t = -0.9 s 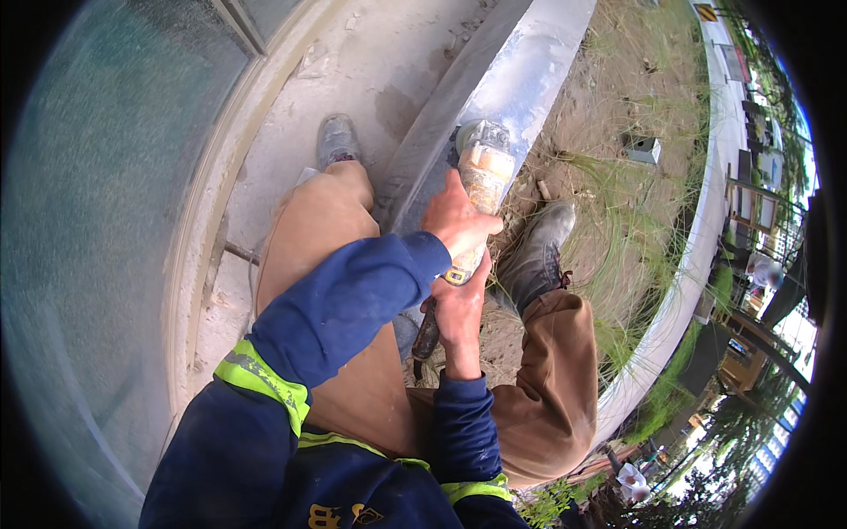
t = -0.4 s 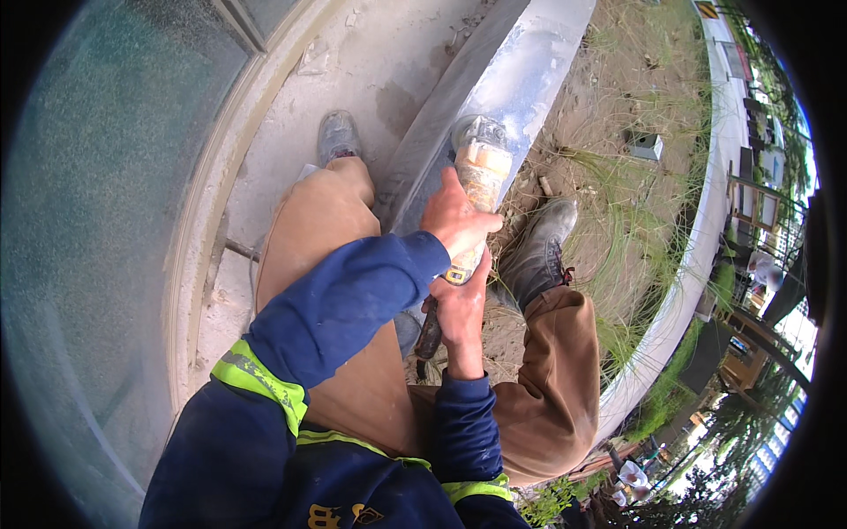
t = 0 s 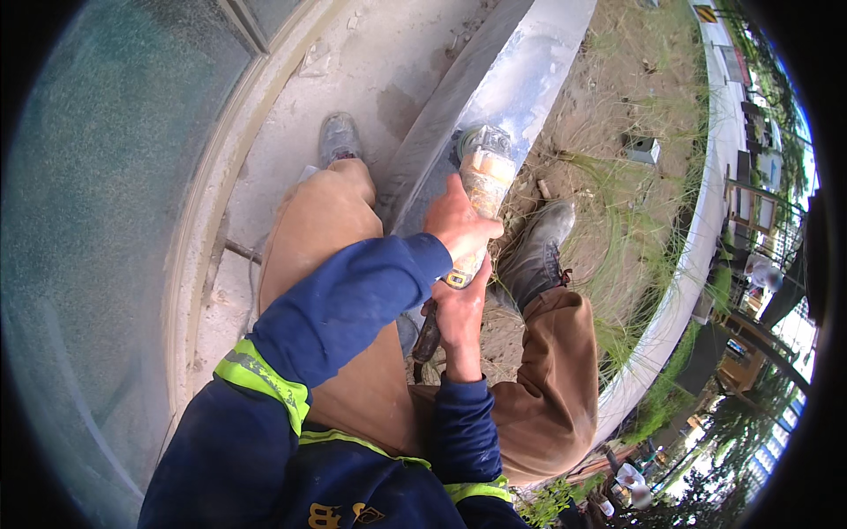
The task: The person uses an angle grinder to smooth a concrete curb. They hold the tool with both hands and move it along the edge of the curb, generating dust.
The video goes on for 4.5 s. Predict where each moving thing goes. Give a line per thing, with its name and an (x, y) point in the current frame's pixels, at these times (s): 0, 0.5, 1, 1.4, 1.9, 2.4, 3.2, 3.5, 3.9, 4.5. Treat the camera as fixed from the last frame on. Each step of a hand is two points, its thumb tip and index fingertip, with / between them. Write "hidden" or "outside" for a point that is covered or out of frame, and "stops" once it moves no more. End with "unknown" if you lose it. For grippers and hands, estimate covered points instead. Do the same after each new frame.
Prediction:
dusty yellow angle grinder: (482, 197) (479, 198) (482, 203) (477, 203) (474, 206) (473, 208) (472, 215) (471, 216) (469, 224) (467, 227)
left hand: (492, 226)/(458, 191) (490, 227)/(459, 195) (490, 231)/(457, 197) (489, 233)/(453, 197) (487, 237)/(451, 202) (487, 240)/(450, 203) (482, 246)/(448, 209) (483, 249)/(449, 210) (480, 255)/(446, 216) (478, 260)/(445, 223)
right hand: (430, 279)/(478, 249) (430, 283)/(479, 251) (428, 285)/(477, 253) (426, 286)/(474, 254) (423, 290)/(472, 258) (422, 292)/(471, 259) (420, 299)/(470, 268) (422, 303)/(471, 269) (419, 307)/(467, 274) (414, 312)/(464, 282)

